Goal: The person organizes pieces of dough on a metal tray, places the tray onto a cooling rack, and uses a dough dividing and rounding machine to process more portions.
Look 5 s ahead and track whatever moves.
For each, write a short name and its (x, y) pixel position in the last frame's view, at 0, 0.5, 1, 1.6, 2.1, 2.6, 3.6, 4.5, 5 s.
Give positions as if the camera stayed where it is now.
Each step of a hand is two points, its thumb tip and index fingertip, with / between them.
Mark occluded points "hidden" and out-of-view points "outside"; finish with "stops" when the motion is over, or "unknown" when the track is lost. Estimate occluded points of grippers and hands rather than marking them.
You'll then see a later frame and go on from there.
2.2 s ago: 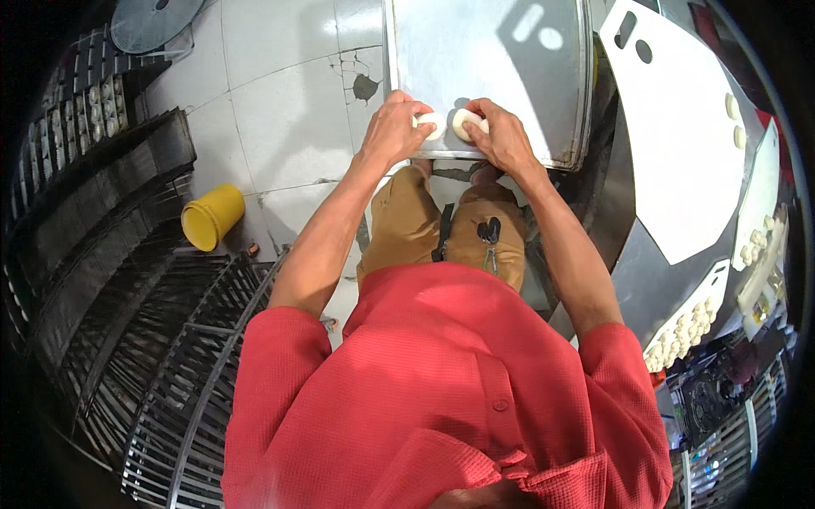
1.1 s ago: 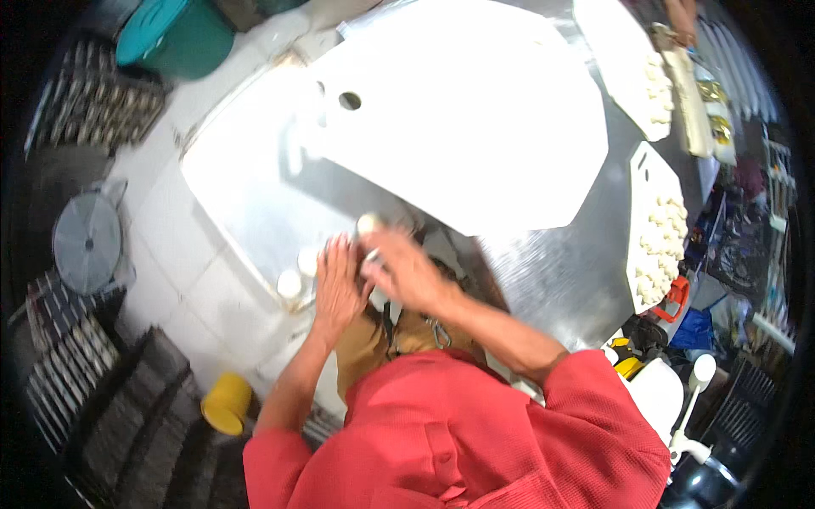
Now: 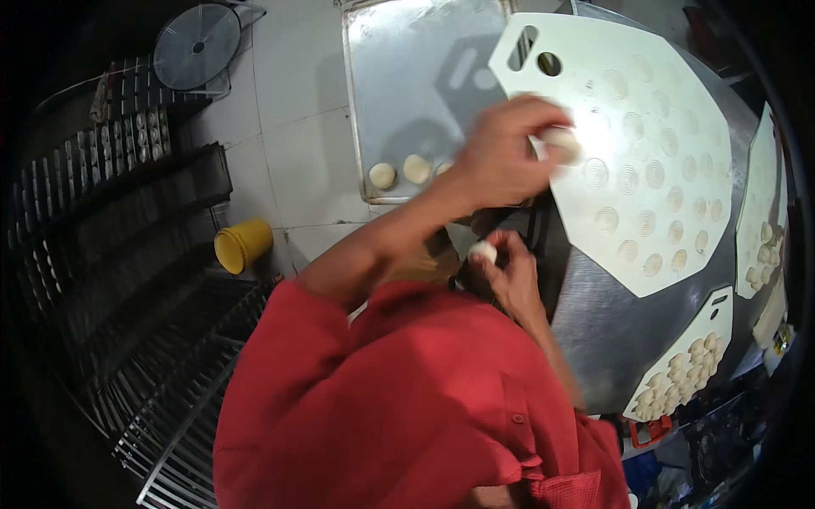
white plastic dough plate: (684, 359) (684, 359) (684, 359) (684, 359) (684, 359) (684, 359) (684, 359) (649, 330) (583, 276)
dough ball: (562, 145) (386, 141) (396, 136) (392, 135) stops
dough ball: (483, 253) (440, 136) (446, 134) (442, 132) stops
dough ball: hidden hidden hidden hidden hidden hidden hidden (614, 406) (557, 357)
dough ball: hidden hidden hidden hidden hidden hidden hidden (628, 413) (587, 367)
dough ball: hidden hidden hidden hidden hidden hidden hidden (647, 413) (615, 361)
dough ball: hidden hidden hidden hidden hidden hidden hidden (667, 405) (643, 348)
dough ball: hidden hidden hidden hidden hidden hidden hidden (609, 384) (534, 336)
dough ball: hidden hidden hidden hidden hidden hidden hidden (616, 357) (524, 306)
dough ball: hidden hidden hidden hidden hidden hidden hidden (635, 328) (532, 267)
dough ball: hidden hidden hidden hidden hidden hidden hidden (631, 381) (554, 310)
left hand: (562, 149)/(568, 124) (387, 143)/(384, 130) (394, 134)/(393, 121) (401, 178)/(400, 140) (397, 224)/(389, 181) (419, 217)/(408, 175) (481, 210)/(481, 167) (518, 265)/(524, 255) (528, 202)/(541, 215)
right hand: (480, 256)/(493, 247) (436, 137)/(445, 123) (443, 136)/(452, 119) (415, 172)/(434, 135) (444, 220)/(460, 186) (461, 263)/(478, 230) (614, 310)/(634, 297) (550, 329)/(580, 320) (500, 363)/(498, 346)

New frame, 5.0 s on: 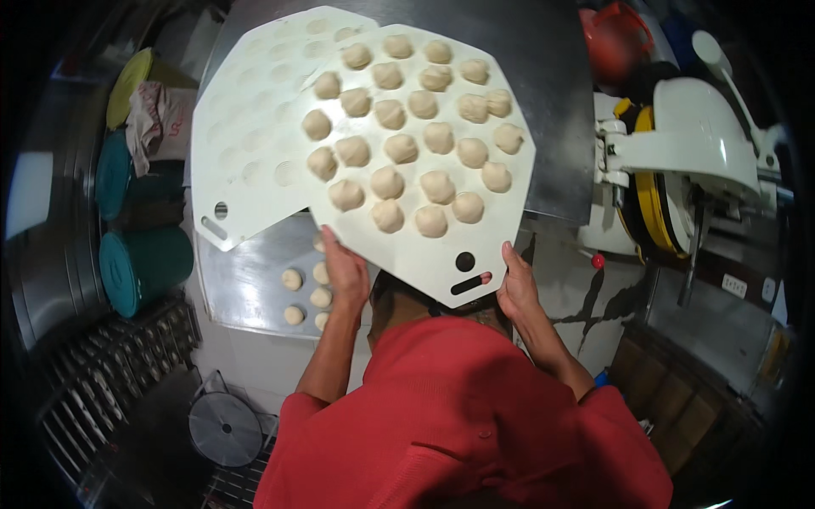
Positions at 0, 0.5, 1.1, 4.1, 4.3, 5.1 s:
white plastic dough plate: (414, 153) (518, 259) (624, 271) hidden (649, 257) (649, 257)
short machine lever with gray grip: (694, 261) (694, 261) (694, 261) (694, 261) (694, 261) (671, 233)
dough ball: (497, 177) (558, 312) (638, 305) hidden hidden hidden
dough ball: (508, 137) (575, 285) (654, 295) hidden hidden hidden
dough ball: (498, 103) (581, 250) hidden hidden hidden hidden
dough ball: (475, 71) (573, 220) hidden hidden hidden hidden
dough ball: (469, 206) (535, 331) (622, 304) hidden hidden hidden
dough ball: (432, 220) (506, 337) (607, 290) hidden hidden hidden
dough ball: (388, 215) (475, 333) hidden hidden hidden hidden
dough ball: (438, 186) (501, 316) hidden hidden hidden hidden
left hand: (319, 227)/(342, 208) (408, 291)/(430, 272) (593, 253)/(593, 251) unknown
right hand: (508, 241)/(492, 241) (582, 320)/(571, 326) (632, 328)/(626, 325) (726, 449)/(733, 444) (678, 428)/(682, 425) (646, 418)/(648, 419)

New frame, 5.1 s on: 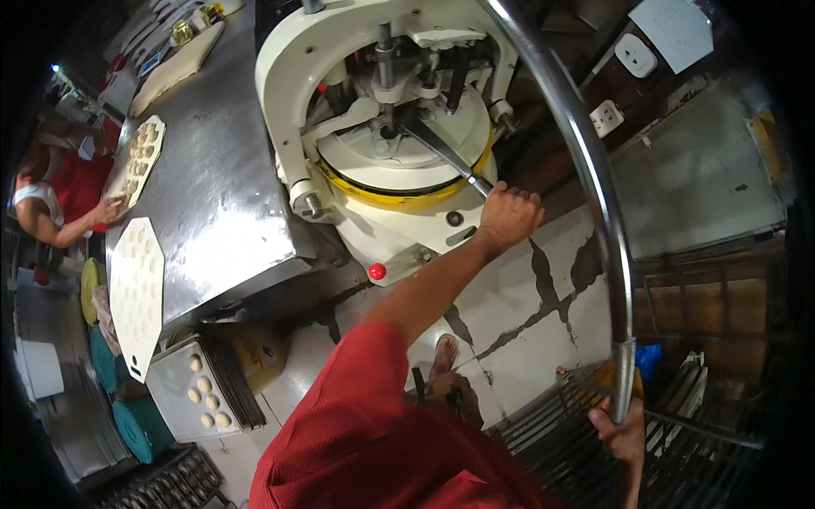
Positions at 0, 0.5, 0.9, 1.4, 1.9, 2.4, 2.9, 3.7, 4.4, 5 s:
long chrome press lever: (596, 178) (558, 185) (545, 190) (609, 172) (662, 184) (682, 195) (680, 228) (669, 258) (674, 282) (668, 282)
lever with red knob: (377, 271) (383, 268) (376, 271) (334, 304) (341, 304) (344, 301) stops
left hand: (539, 220)/(526, 215) (398, 270)/(388, 268) (385, 287)/(380, 286) (350, 310)/(347, 304) (354, 307)/(350, 302) (358, 306)/(354, 299) stops
right hand: (593, 415)/(610, 411) (547, 383)/(553, 388) (542, 394)/(556, 387) (564, 396)/(565, 396) (604, 394)/(590, 398) (598, 389)/(583, 390) (578, 383)/(578, 386) stops

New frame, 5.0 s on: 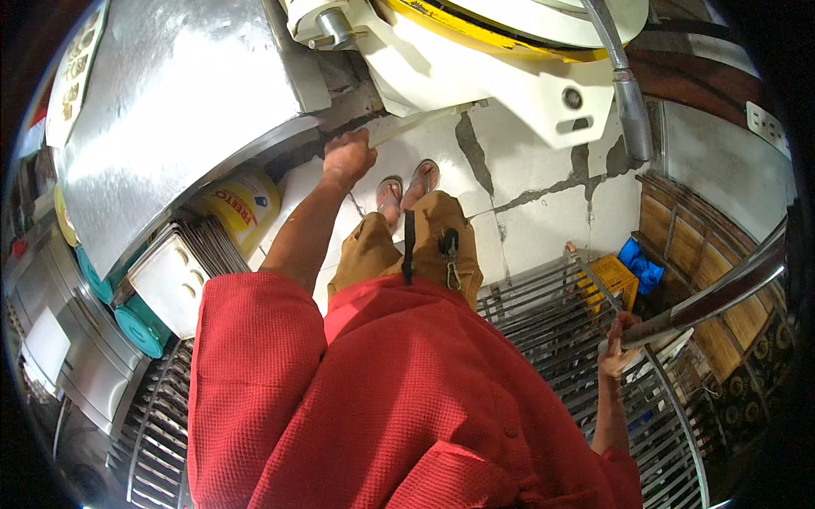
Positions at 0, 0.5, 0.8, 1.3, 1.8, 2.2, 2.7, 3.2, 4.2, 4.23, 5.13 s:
long chrome press lever: (732, 288) (731, 289) (763, 237) (742, 161) (720, 144) (704, 113) (731, 99) (691, 91) hidden hidden hidden
lever with red knob: (350, 148) (351, 147) (351, 149) (354, 148) (352, 149) (345, 159) (343, 157) (370, 134) (434, 127) stops
left hand: (372, 152)/(362, 143) (372, 151)/(361, 142) (371, 153)/(361, 142) (373, 152)/(363, 139) (371, 153)/(362, 142) (378, 148)/(360, 143) (366, 144)/(356, 148) (399, 113)/(392, 120) (263, 70)/(255, 80) (264, 71)/(256, 83) (270, 57)/(255, 73)
right hand: (619, 322)/(618, 321) (619, 324)/(617, 321) (638, 327)/(637, 333) (604, 320)/(612, 314) (599, 317)/(615, 309) (591, 309)/(604, 303) (591, 292)/(601, 291) (593, 305)/(601, 304) unknown

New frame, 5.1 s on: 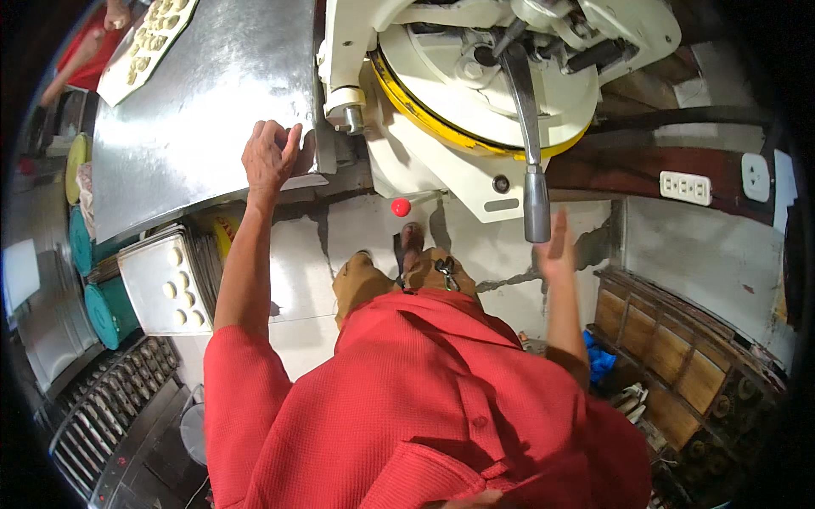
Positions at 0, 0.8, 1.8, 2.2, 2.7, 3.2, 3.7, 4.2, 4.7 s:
white plastic dough plate: (481, 181) (473, 241) (203, 193) (181, 171) (145, 190) stops
dough ball: hidden (535, 278) (242, 188) (192, 216) (156, 229) (133, 235) stops
dough ball: hidden (552, 250) (238, 153) (214, 188) (173, 204) (159, 210) (145, 217) stops
dough ball: hidden (555, 215) (221, 127) (222, 154) (176, 173) (163, 180) (149, 188) stops
dough ball: hidden (545, 181) (208, 107) (232, 118) (177, 138) (154, 153) (154, 153) (154, 153) (161, 155)
dough ball: hidden (506, 298) (231, 218) (166, 225) (137, 242) (124, 242) stops
dough ball: hidden (476, 304) (219, 231) (148, 220) (123, 239) (114, 237) stops
dough ball: hidden (445, 298) (200, 234) (135, 202) (113, 226) (105, 223) stops
dough ball: hidden (476, 277) (212, 201) (163, 198) (139, 218) (124, 220) stops
left hand: (297, 128)/(284, 136) (363, 219)/(390, 216) (191, 267)/(202, 252) (169, 275)/(174, 262) (130, 274)/(133, 265) (180, 216)/(154, 203) (165, 223)/(139, 220) (158, 225)/(136, 221) (160, 204)/(145, 203)
right hand: (563, 213)/(550, 216) (564, 310)/(550, 314) (304, 267)/(309, 270) (231, 82)/(251, 68) (182, 143)/(184, 126) (178, 204)/(156, 186) (175, 181)/(158, 153) (165, 154)/(155, 129) (161, 154)/(155, 145)

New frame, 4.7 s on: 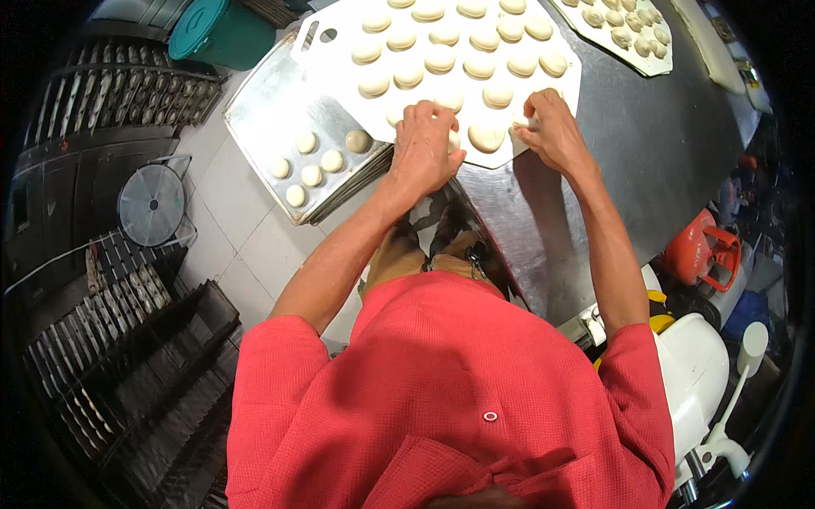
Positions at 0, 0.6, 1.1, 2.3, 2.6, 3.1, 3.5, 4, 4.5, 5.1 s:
dough ball: (396, 115) (401, 105) (287, 151) (289, 119) stops
dough ball: (448, 140) (335, 151) (275, 164) (278, 148) (276, 146) (269, 145) stops
dough ball: (486, 135) (483, 136) (324, 157) (310, 98) (310, 98) (310, 98) (310, 98) hidden hidden hidden
dough ball: (522, 129) (513, 130) (349, 160) (333, 120) stops
dough ball: (373, 84) (373, 84) (373, 84) (373, 84) (372, 81) (399, 51) (370, 81) (336, 121) (295, 91) (269, 80)
dough ball: (367, 51) (367, 51) (367, 51) (367, 51) (367, 51) (367, 51) (348, 39) (270, 110) (256, 130) (251, 102)
dough ball: (376, 22) (376, 22) (376, 22) (376, 22) (376, 22) (376, 22) (376, 22) (281, 96) (268, 122) (269, 123)
dough ball: (409, 75) (409, 75) (409, 75) (409, 75) hidden hidden hidden (327, 130) (289, 101) (290, 100)
left hand: (459, 145)/(453, 120) (410, 107)/(394, 98) (289, 155)/(286, 149) (281, 150)/(277, 140) (277, 147)/(276, 134) (352, 60)/(347, 48) (366, 36)/(361, 35) (287, 99)/(283, 94) (265, 124)/(262, 117) (252, 102)/(250, 95)
right hand: (520, 124)/(528, 107) (490, 129)/(504, 120) (334, 159)/(341, 148) (302, 116)/(298, 105) (375, 87)/(370, 68) (392, 65)/(395, 52) (406, 42)/(425, 35) (320, 133)/(329, 116) (286, 99)/(294, 82) (269, 81)/(271, 67)

